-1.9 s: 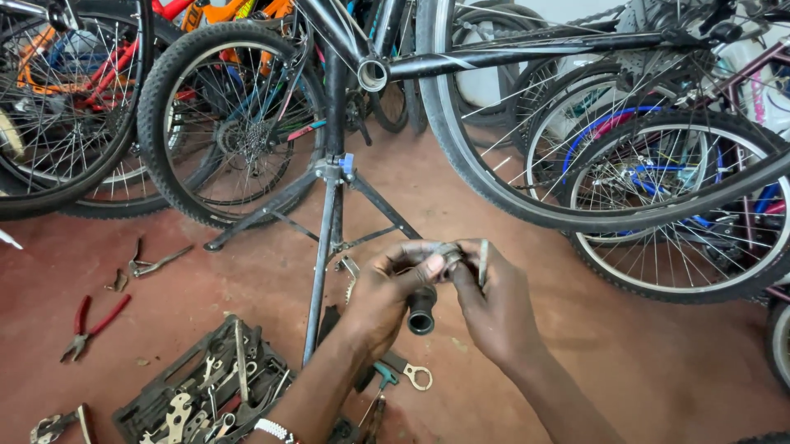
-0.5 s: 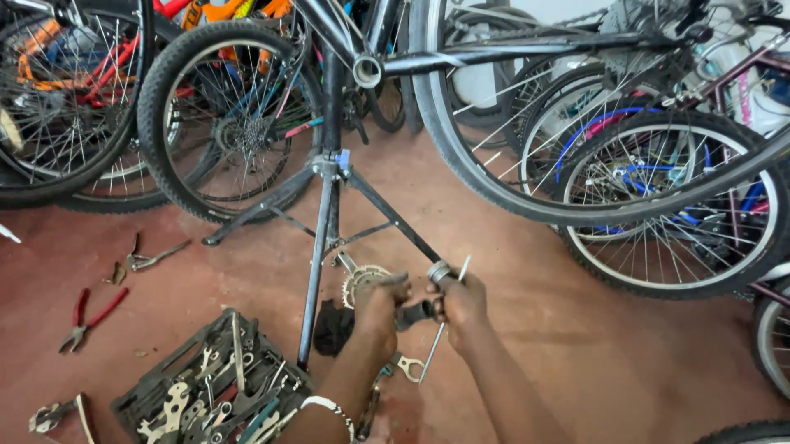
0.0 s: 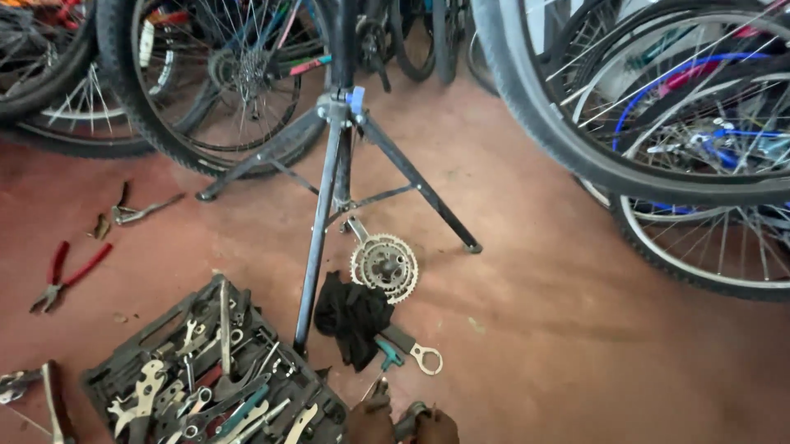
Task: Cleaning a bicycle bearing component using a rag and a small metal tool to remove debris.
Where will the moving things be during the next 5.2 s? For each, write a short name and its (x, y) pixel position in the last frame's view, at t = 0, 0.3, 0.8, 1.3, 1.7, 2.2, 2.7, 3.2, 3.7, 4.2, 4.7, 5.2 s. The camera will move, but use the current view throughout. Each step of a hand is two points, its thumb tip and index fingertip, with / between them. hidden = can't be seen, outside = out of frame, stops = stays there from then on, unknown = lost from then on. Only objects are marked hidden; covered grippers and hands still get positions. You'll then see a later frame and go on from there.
silver metal bearing cup: (418, 411) (409, 394) (396, 359) (450, 258) (565, 192) (457, 175) (459, 182) (487, 201) (458, 183) (472, 197) (487, 202) (468, 189)
black rag: (351, 317) (351, 317) (350, 308) (408, 241) (511, 328) (433, 295) (446, 291) (460, 314) (484, 303) (483, 315) (460, 328) (479, 313)
long thin screwdriver: (456, 381) (442, 401) (422, 430) stops
black plastic sleeve tube: (402, 427) (395, 435) outside outside hidden hidden hidden hidden hidden hidden hidden hidden
left hand: (385, 410)/(387, 405) (388, 397)/(382, 397) (347, 326)/(341, 330) (393, 181)/(382, 174) (602, 248)/(572, 166) (438, 175)/(424, 170) (430, 160)/(420, 161) (499, 233)/(500, 187) (471, 230)/(467, 145) (495, 236)/(482, 151) (511, 252)/(505, 169) (485, 240)/(469, 157)
right hand: (425, 412)/(420, 418) (413, 398)/(412, 393) (398, 364)/(398, 353) (450, 273)/(452, 253) (541, 210)/(530, 176) (489, 242)/(490, 232) (482, 214)/(480, 208) (531, 204)/(520, 211) (575, 211)/(554, 222) (518, 221)/(512, 178) (492, 240)/(480, 235) (554, 209)/(512, 209)

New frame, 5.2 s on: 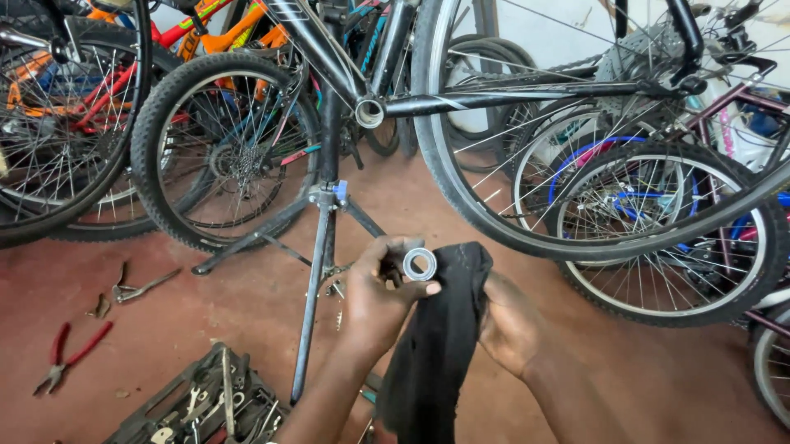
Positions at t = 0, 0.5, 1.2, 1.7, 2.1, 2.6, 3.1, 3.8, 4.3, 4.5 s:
silver metal bearing cup: (420, 264) (413, 263) (417, 262) (423, 262) (415, 254) (417, 247) (416, 249) (442, 249) (442, 255) (431, 259)
black rag: (436, 342) (423, 332) (442, 384) (423, 357) (436, 380) (424, 366) (427, 386) (430, 365) (428, 378) (433, 377)
left hand: (432, 294)/(419, 245) (431, 287)/(413, 244) (428, 283)/(418, 243) (409, 263)/(419, 241) (395, 252)/(414, 230) (403, 250)/(420, 226) (426, 260)/(398, 247) (441, 266)/(429, 251) (434, 265)/(423, 243) (424, 262)/(421, 245)
right hand: (473, 271)/(450, 272) (465, 272)/(449, 268) (444, 279)/(433, 261) (470, 273)/(445, 252) (428, 279)/(432, 258) (440, 270)/(444, 251) (439, 269)/(423, 258) (456, 262)/(448, 254) (463, 255)/(453, 255) (450, 260)/(440, 257)

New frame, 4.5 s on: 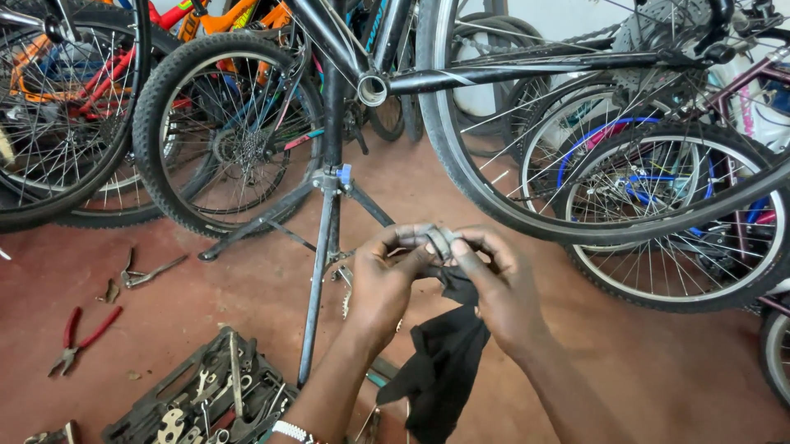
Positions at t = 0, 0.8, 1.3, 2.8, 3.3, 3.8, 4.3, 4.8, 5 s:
silver metal bearing cup: (439, 242) (432, 247) (430, 249) (423, 256) (448, 240) stops
black rag: (442, 360) (438, 366) (436, 360) (437, 358) (440, 359) (457, 357) (444, 358) (451, 358) (459, 353)
left hand: (432, 245)/(429, 229) (427, 247)/(429, 243) (421, 253)/(426, 251) (418, 256)/(418, 259) (452, 262)/(449, 251) (451, 254)/(440, 248) (461, 260)/(443, 247) (454, 253)/(442, 248) (455, 253)/(441, 245)
right hand: (459, 243)/(449, 240) (452, 251)/(440, 249) (451, 250)/(439, 249) (438, 250)/(431, 250) (468, 235)/(456, 239) (460, 239)/(449, 233) (463, 240)/(456, 233) (459, 240)/(455, 238) (461, 239)/(456, 240)

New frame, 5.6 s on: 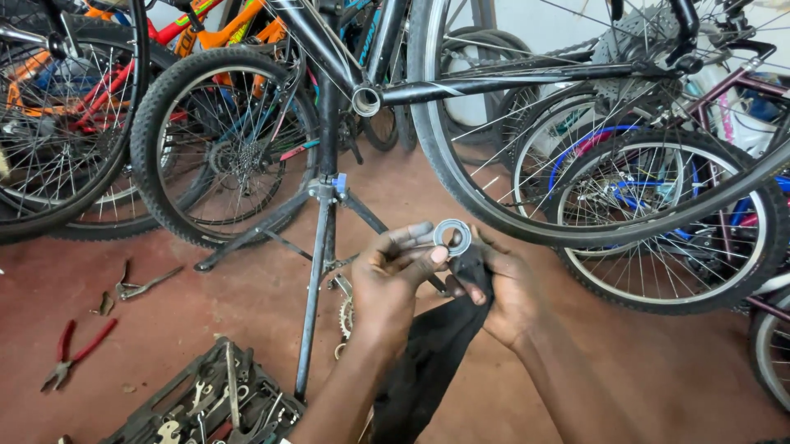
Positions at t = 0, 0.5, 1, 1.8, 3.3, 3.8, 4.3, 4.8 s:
silver metal bearing cup: (452, 237) (446, 242) (447, 239) (452, 238) (419, 253) (417, 251) (419, 255) (422, 263)
black rag: (430, 352) (440, 355) (431, 356) (457, 360) (406, 399) (426, 383) (408, 400) (425, 389)
left hand: (442, 252)/(425, 231) (442, 249)/(429, 226) (441, 248)/(427, 226) (461, 260)/(440, 226) (399, 236)/(422, 256) (402, 230)/(420, 256) (405, 225)/(418, 256) (413, 226)/(419, 262)
right hand: (470, 236)/(460, 236) (468, 239)/(458, 236) (469, 235)/(456, 232) (458, 243)/(450, 253) (417, 261)/(414, 293) (418, 261)/(423, 274) (416, 277)/(420, 293) (428, 290)/(427, 302)

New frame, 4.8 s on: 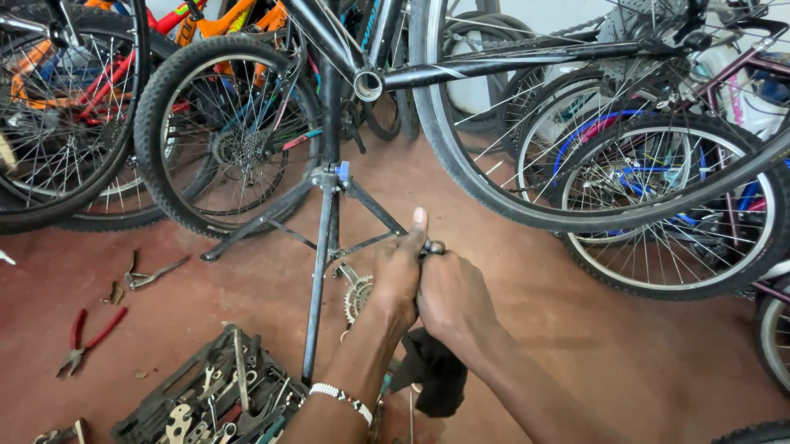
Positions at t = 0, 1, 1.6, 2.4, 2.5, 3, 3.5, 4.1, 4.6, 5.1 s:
silver metal bearing cup: (427, 248) (411, 236) (412, 217) (412, 215) (412, 212) (394, 309) (385, 385) (374, 259) (340, 196) (348, 193)
black rag: (431, 370) hidden hidden hidden hidden (412, 355) (389, 338) stops
long thin screwdriver: (409, 411) (409, 411) (409, 411) (409, 411) (409, 411) (409, 411) (403, 415) (418, 304) (344, 173) (389, 166)
left hand: (418, 212)/(424, 247) (392, 196)/(425, 214) (382, 194)/(428, 198) (381, 196)/(445, 191) (387, 196)/(444, 192) (393, 297)/(387, 297) (381, 376)/(383, 371) (362, 249)/(371, 247) (320, 184)/(349, 154) (327, 174)/(347, 170)
right hand: (433, 273)/(432, 286) (423, 244)/(421, 276) (455, 219)/(440, 229) (486, 213)/(474, 215) (479, 213)/(470, 221) (428, 284)/(432, 288) (401, 440)/outside (417, 307)/(418, 321) (410, 247)/(404, 270) (464, 239)/(456, 251)

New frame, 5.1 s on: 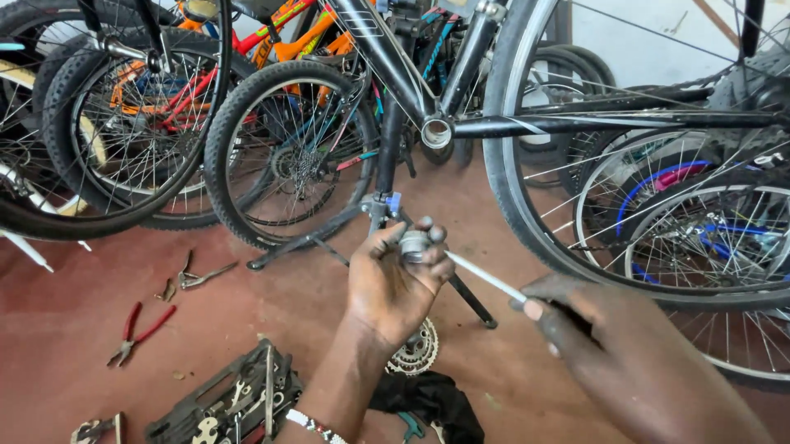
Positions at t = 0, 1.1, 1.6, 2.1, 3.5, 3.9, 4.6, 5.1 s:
silver metal bearing cup: (415, 245) (410, 231) (420, 239) (441, 253) (438, 257) (428, 256) stops
long thin screwdriver: (512, 292) (514, 300) (483, 312) (508, 316) (520, 333) (514, 337) (496, 336) (476, 339)
left hand: (396, 224)/(417, 222) (372, 200)/(411, 224) (403, 210)/(437, 207) (436, 234)/(464, 227) (431, 219)/(457, 227) (431, 232)/(455, 215) (406, 223)/(434, 248) (418, 237)/(432, 253)
right hand: (540, 319)/(527, 327) (511, 317)/(500, 332) (509, 326)/(503, 329) (514, 331)/(515, 342) (488, 299)/(476, 311) (481, 301)/(470, 309) (463, 319)/(454, 287) (449, 328)/(439, 300)

